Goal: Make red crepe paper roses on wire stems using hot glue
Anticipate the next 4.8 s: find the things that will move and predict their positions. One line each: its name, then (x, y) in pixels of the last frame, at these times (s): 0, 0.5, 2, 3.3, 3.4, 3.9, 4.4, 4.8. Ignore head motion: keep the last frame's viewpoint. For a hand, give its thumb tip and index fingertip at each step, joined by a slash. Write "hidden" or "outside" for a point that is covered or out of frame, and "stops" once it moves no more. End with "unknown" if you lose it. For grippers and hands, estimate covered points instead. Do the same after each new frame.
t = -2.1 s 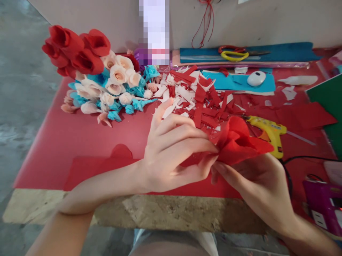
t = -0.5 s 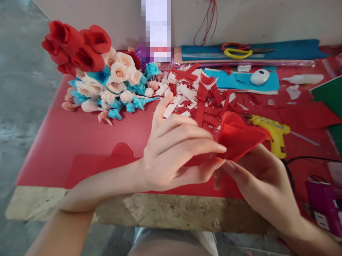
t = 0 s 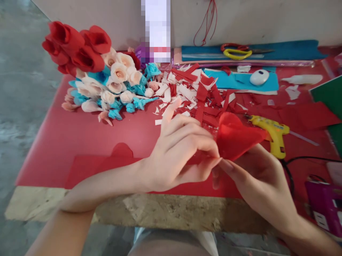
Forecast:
red crepe paper rose on wire stem: (237, 138) (250, 131) (250, 130) (279, 149) (274, 151) (272, 160) (285, 167) (293, 176)
left hand: (218, 153)/(216, 159) (218, 144)/(228, 158) (212, 160)/(206, 157) (220, 157)/(220, 175) (220, 159)/(218, 177) (215, 162)/(214, 180) (217, 163)/(213, 178) (217, 160)/(211, 176)
right hand: (217, 166)/(223, 148) (236, 154)/(234, 141) (237, 154)/(233, 143) (247, 177)/(239, 166) (245, 179)/(237, 170) (239, 181)/(229, 173) (239, 179)/(239, 173) (239, 187)/(241, 176)

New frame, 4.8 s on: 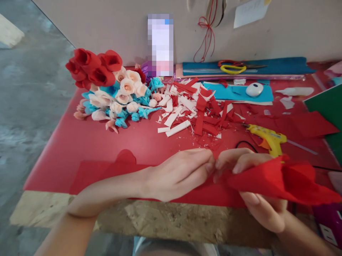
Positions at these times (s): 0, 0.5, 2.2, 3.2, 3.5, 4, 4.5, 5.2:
red crepe paper rose on wire stem: (278, 181) (298, 177) hidden (265, 149) (256, 123) (226, 126) (207, 144) (201, 159)
left hand: (213, 166)/(208, 181) (211, 161)/(210, 177) (212, 163)/(222, 164) (211, 154)/(213, 148) (205, 136)/(199, 149) (199, 131)/(204, 131) (207, 162)/(213, 151) (212, 177)/(220, 159)
right hand: (234, 191)/(234, 181) (256, 187)/(247, 172) unknown

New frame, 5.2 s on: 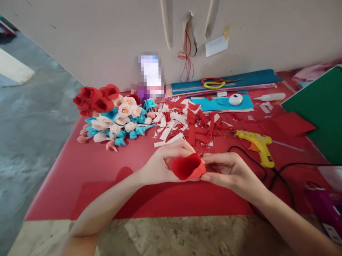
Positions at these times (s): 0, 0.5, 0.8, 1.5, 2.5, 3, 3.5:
red crepe paper rose on wire stem: (188, 167) (187, 170) (189, 162) (189, 162) (187, 145) (176, 140) (178, 150)
yellow hot glue gun: (260, 144) (260, 144) (260, 144) (260, 144) (278, 146) (292, 146) (263, 153)
left hand: (198, 182)/(202, 165) (192, 179)/(204, 162) (177, 149)/(195, 148) (194, 169)/(198, 160) (182, 146)/(183, 140) (175, 143)/(176, 135) (180, 155)/(183, 144)
right hand: (200, 179)/(196, 172) (202, 176)/(197, 166) (204, 168)/(199, 161) (202, 168)/(197, 163) unknown

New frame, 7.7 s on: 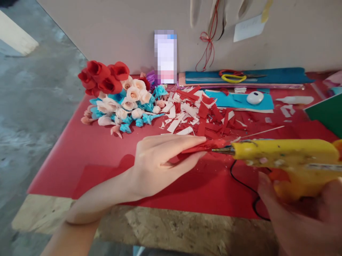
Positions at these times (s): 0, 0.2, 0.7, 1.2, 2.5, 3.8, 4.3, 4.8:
red crepe paper rose on wire stem: (198, 147) (191, 143) (197, 147) (204, 159) (196, 195) (192, 168) (198, 155) (196, 145)
yellow hot glue gun: hidden (316, 147) (270, 147) (277, 152) stops
left hand: (201, 151)/(207, 140) (199, 145)/(201, 138) (202, 153)/(205, 146) (208, 164)/(214, 157) (209, 208)/(220, 183) (215, 197)/(220, 163) (213, 179)/(224, 161) (207, 162)/(217, 152)

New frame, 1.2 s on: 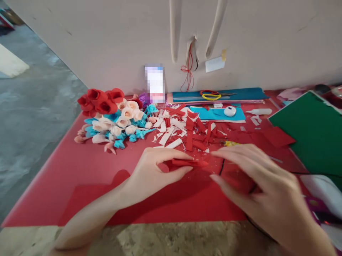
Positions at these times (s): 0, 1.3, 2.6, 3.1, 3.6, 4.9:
red crepe paper rose on wire stem: (187, 164) (180, 191) (176, 170) (181, 160) (179, 152) (184, 154)
left hand: (190, 167)/(195, 161) (192, 202)/(197, 179) (194, 191)/(195, 164) (192, 177)/(199, 162) (187, 164)/(194, 156) (191, 169)/(196, 163)
right hand: (224, 172)/(219, 158) (204, 185)/(197, 180) (195, 178)/(192, 167) (197, 171)/(194, 166) (202, 161)/(194, 158) (206, 169)/(206, 162)

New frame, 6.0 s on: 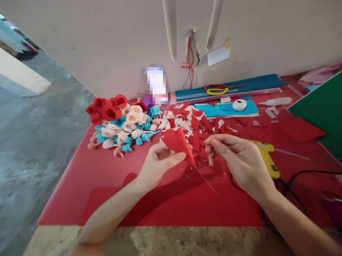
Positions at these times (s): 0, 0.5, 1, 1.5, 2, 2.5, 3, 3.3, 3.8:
red crepe paper rose on wire stem: (178, 144) (178, 139) (184, 143) (175, 147) (189, 157) (189, 159) (189, 159) (189, 160) (195, 164)
red crepe paper petal: (131, 178) (131, 178) (131, 178) (131, 178) (131, 178) (129, 181) (130, 182) (129, 181) (160, 176)
left hand: (185, 153)/(186, 152) (184, 148)/(186, 144) (190, 153)/(190, 148) (173, 165)/(172, 157) (133, 184)/(136, 177) (128, 184)/(130, 184) (126, 185)/(129, 185) (122, 174)/(121, 175) (161, 165)/(161, 162)
right hand: (212, 141)/(206, 144) (204, 144)/(209, 153) unknown

